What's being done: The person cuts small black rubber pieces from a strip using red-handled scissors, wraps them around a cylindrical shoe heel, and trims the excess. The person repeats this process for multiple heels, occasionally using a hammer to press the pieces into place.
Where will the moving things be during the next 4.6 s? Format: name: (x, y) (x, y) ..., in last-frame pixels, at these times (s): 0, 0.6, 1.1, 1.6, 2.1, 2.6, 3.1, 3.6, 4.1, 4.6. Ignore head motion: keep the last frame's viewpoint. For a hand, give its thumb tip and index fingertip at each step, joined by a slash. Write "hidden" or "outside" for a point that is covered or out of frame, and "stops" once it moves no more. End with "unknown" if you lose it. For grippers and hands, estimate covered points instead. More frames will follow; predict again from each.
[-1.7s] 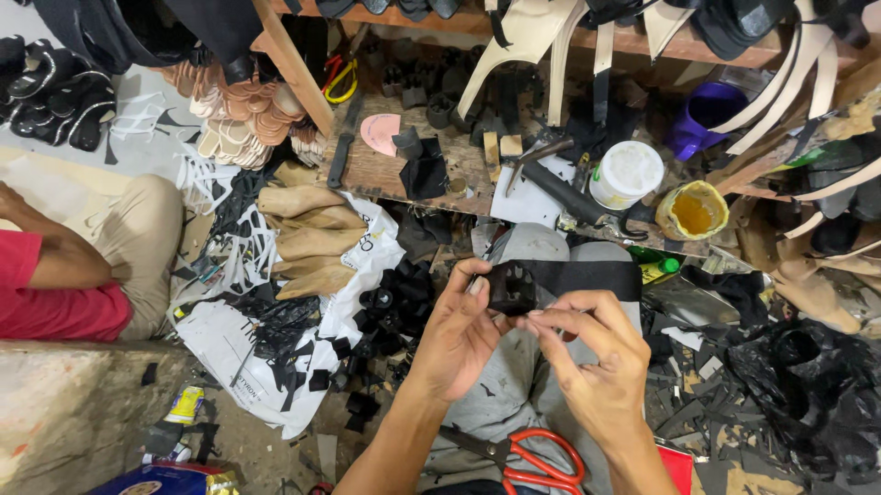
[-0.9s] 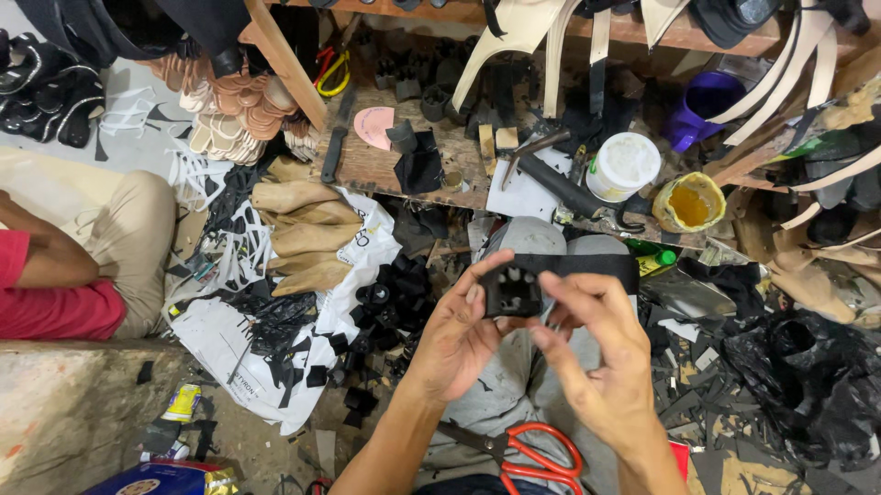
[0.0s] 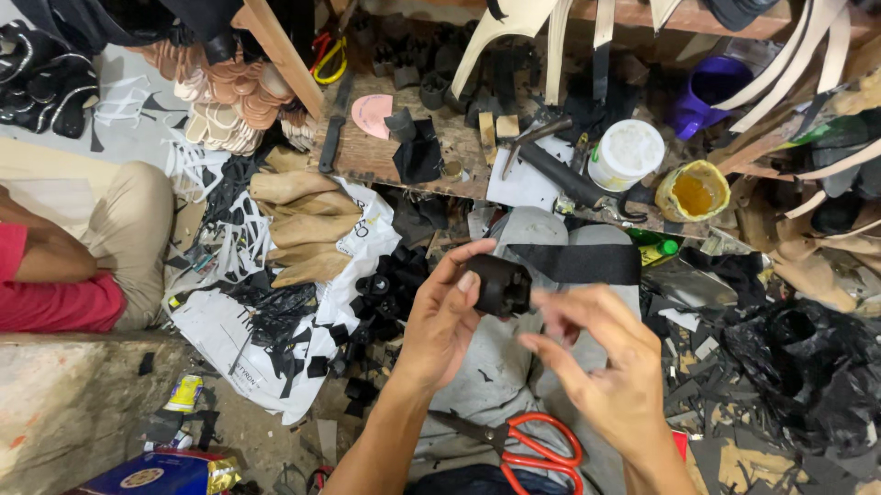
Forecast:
black fabric-wrapped shoe heel: (498, 286) (510, 272) (521, 294) (523, 301) (488, 268) (472, 283) (513, 316) (496, 294) (467, 280) (456, 272)
red-handled scissors: (507, 440) (507, 440) (507, 440) (507, 440) (512, 438) (624, 355) (625, 308) (626, 280) (539, 322) (552, 326)
left hand: (473, 279)/(494, 246) (467, 273)/(503, 247) (483, 299)/(512, 256) (487, 301)/(520, 273) (448, 258)/(493, 258) (432, 254)/(491, 265) (485, 295)/(518, 299) (466, 299)/(486, 268) (447, 285)/(463, 255) (476, 295)/(451, 244)
right hand: (528, 351)/(542, 316) (555, 330)/(564, 320) (552, 320)/(562, 296) (550, 321)/(558, 306) (556, 414)/(552, 405) (595, 406)/(608, 381) (550, 337)/(586, 327) (557, 311)/(580, 313) (519, 365)/(560, 308) (528, 361)/(567, 315)

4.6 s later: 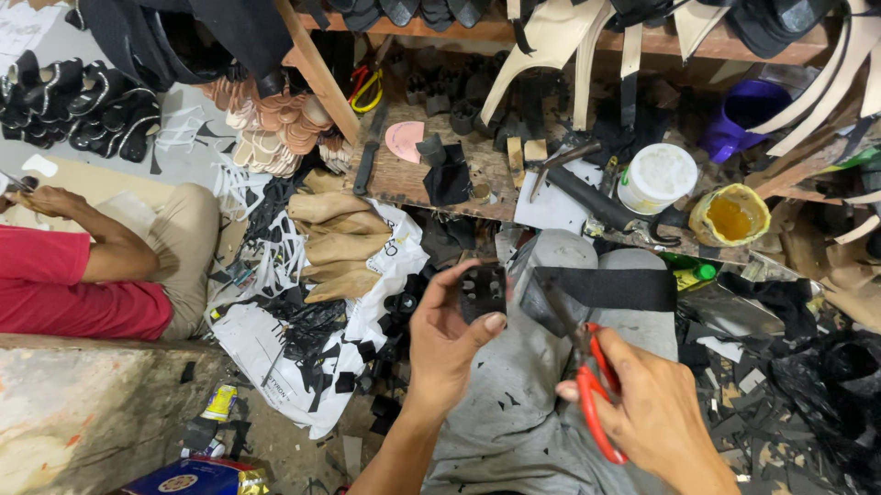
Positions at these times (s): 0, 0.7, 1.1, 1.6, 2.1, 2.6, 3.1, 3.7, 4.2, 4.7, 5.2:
black fabric-wrapped shoe heel: (483, 293) (482, 301) (480, 304) (465, 290) (540, 348) (555, 351) (572, 327) (581, 317) (583, 319) (568, 310) (564, 307)
red-handled scissors: (581, 351) (575, 355) (565, 360) (582, 459) (543, 471) stops
left hand: (502, 317)/(479, 266) (517, 327)/(470, 279) (516, 325)/(473, 286) (490, 323)/(447, 260) (534, 380)/(541, 321) (556, 378)/(552, 322) (582, 359)/(564, 311) (590, 356)/(566, 296) (591, 354)/(574, 300) (575, 342)/(561, 280) (571, 347)/(547, 286)
right hand: (556, 386)/(596, 340) (549, 395)/(586, 340) (539, 400)/(575, 360) (584, 465)/(571, 446) (576, 328)/(542, 299) (581, 327)/(550, 315) (603, 311)/(570, 293) (615, 303)/(588, 280) (619, 300)/(588, 281) (611, 296)/(576, 271) (602, 294)/(557, 271)

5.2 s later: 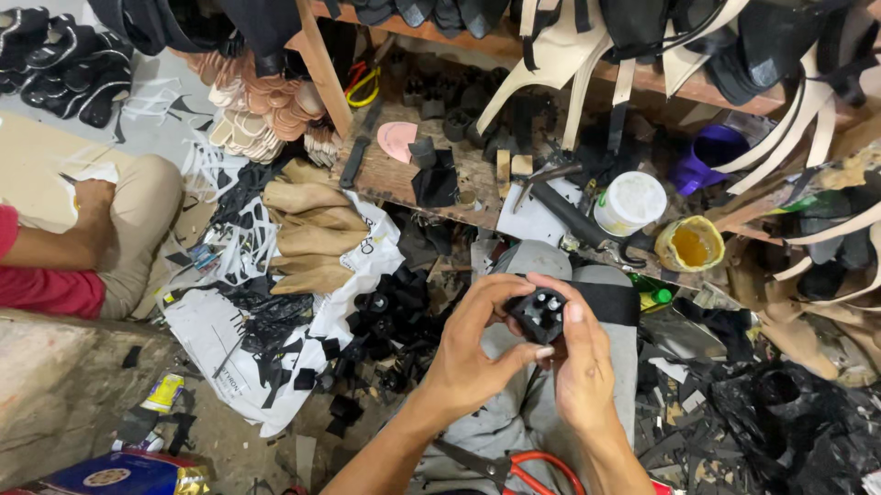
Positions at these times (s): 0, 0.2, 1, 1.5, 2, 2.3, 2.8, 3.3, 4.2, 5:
black fabric-wrapped shoe heel: (540, 313) (529, 304) (512, 311) (512, 330) (518, 322) (526, 339) (521, 333) (524, 314) (529, 322) (531, 316)
left hand: (543, 352)/(526, 291) (539, 342)/(519, 278) (531, 344)/(509, 286) (515, 349)/(524, 307) (538, 356)/(519, 298) (535, 366)/(527, 312) (534, 349)/(511, 305) (530, 345)/(522, 279) (496, 306)/(528, 297) (530, 337)/(528, 287)
right hand: (577, 303)/(535, 279) (570, 304)/(536, 272) (550, 323)/(546, 297) (544, 327)/(549, 317) (572, 323)/(559, 299) (558, 322)/(517, 299) (549, 326)/(517, 298) (560, 313)/(525, 288) (536, 322)/(525, 289) (541, 328)/(535, 291)

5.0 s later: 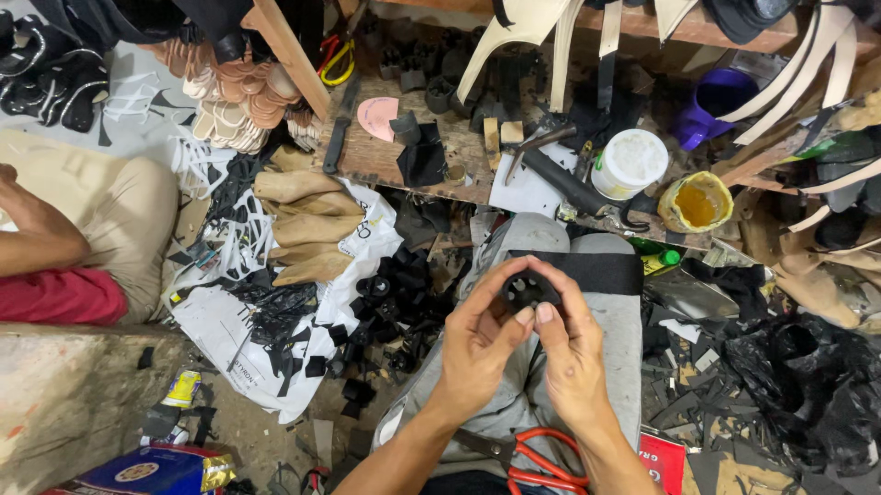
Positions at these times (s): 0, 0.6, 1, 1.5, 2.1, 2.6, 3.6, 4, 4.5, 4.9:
black fabric-wrapped shoe heel: (529, 293) (530, 292) (545, 291) (556, 269) (518, 261) (524, 278) (528, 297) (500, 272) (373, 294) hidden
left hand: (528, 316)/(523, 264) (519, 299)/(529, 265) (530, 285)/(544, 249) (544, 284)/(532, 249) (528, 291)/(504, 246) (533, 307)/(509, 254) (518, 323)/(524, 273) (502, 280)/(489, 246) (369, 277)/(357, 278) (412, 266)/(415, 253)
right hand: (539, 304)/(532, 267) (546, 309)/(538, 268) (554, 313)/(556, 256) (594, 267)/(570, 237) (555, 265)/(532, 236) (554, 272)/(539, 245) (554, 278)/(540, 277) (564, 264)/(545, 247) (568, 279)/(555, 258) (616, 299)/(602, 290)

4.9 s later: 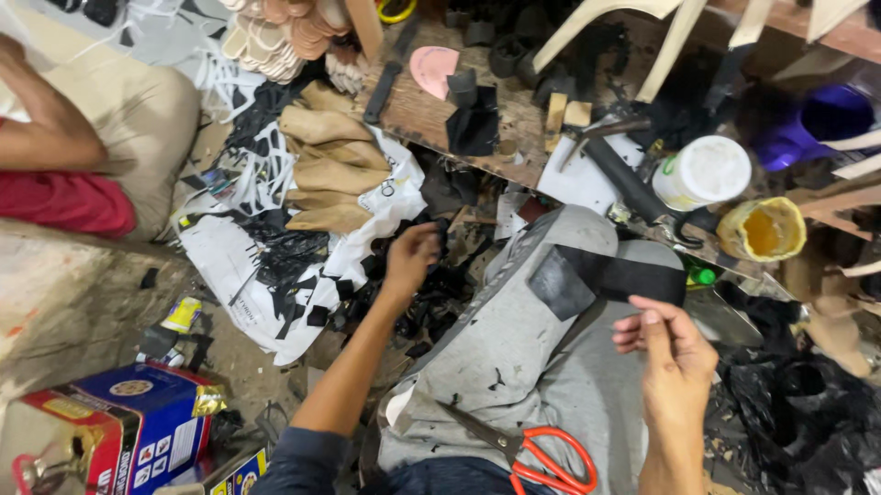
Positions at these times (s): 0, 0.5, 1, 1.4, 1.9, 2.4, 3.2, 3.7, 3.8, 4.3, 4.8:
long black strip: (606, 279) (623, 282) (624, 281) (624, 286) (622, 288) (617, 287) (615, 288) (631, 288) (646, 291) (761, 321) (733, 348)
bare gray shoe heel: (463, 87) (463, 87) (463, 87) (457, 86) (434, 52) (431, 41) (436, 49) (461, 106) (494, 153) (581, 251) (583, 270)
black fabric scrap: (472, 127) (472, 127) (472, 127) (472, 127) (476, 93) (467, 84) (457, 100) (473, 98) stops
left hand: (434, 235)/(438, 222) (546, 320)/(578, 267) (519, 242)/(528, 228) (468, 96)/(436, 53) (430, 48)/(419, 25) (424, 50)/(414, 26) (426, 52)/(429, 39) (442, 102)/(450, 92) (469, 151)/(486, 136) (533, 244)/(557, 205) (554, 289)/(557, 216)
right hand: (647, 311)/(632, 299) (590, 326)/(607, 294) (555, 283)/(536, 268) (581, 287)/(563, 289) (573, 294)/(550, 302) (572, 292)/(551, 303) (570, 291)/(549, 305) (565, 299)/(571, 289) (582, 301)/(592, 284) (643, 290)/(654, 275) (600, 298)/(637, 279)

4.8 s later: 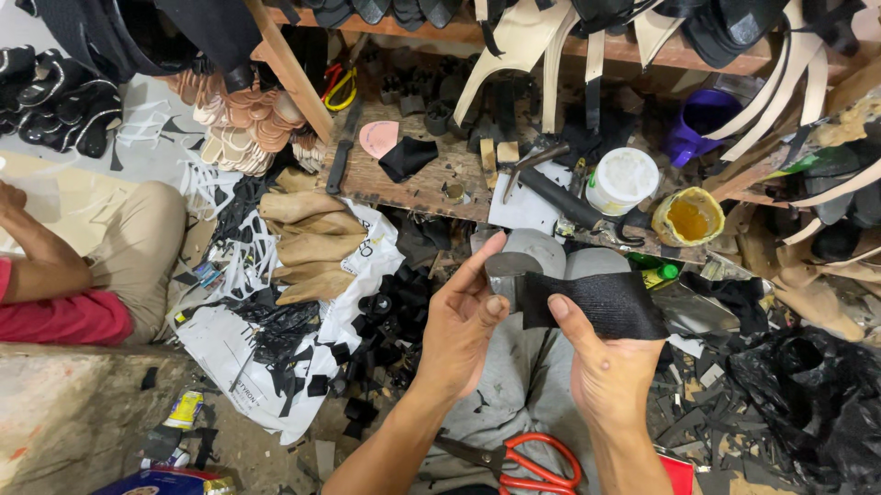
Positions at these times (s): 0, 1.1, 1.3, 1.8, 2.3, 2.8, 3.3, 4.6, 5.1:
long black strip: (593, 304) (586, 302) (583, 303) (581, 303) (604, 306) (591, 300) (589, 301) (574, 301) (569, 300)
left hand: (505, 303)/(502, 240) (527, 308)/(502, 239) (520, 304)/(502, 240) (532, 311)/(502, 239) (504, 292)/(502, 237) (504, 301)/(501, 246) (512, 304)/(500, 239) (526, 303)/(499, 248) (500, 293)/(503, 257)
right hand: (554, 305)/(582, 281) (548, 302)/(568, 284) (546, 300)/(566, 283) (550, 302)/(569, 289) (576, 306)/(595, 290) (558, 300)/(581, 277) (553, 298)/(576, 276) (541, 301)/(551, 296) (563, 297)/(573, 290)

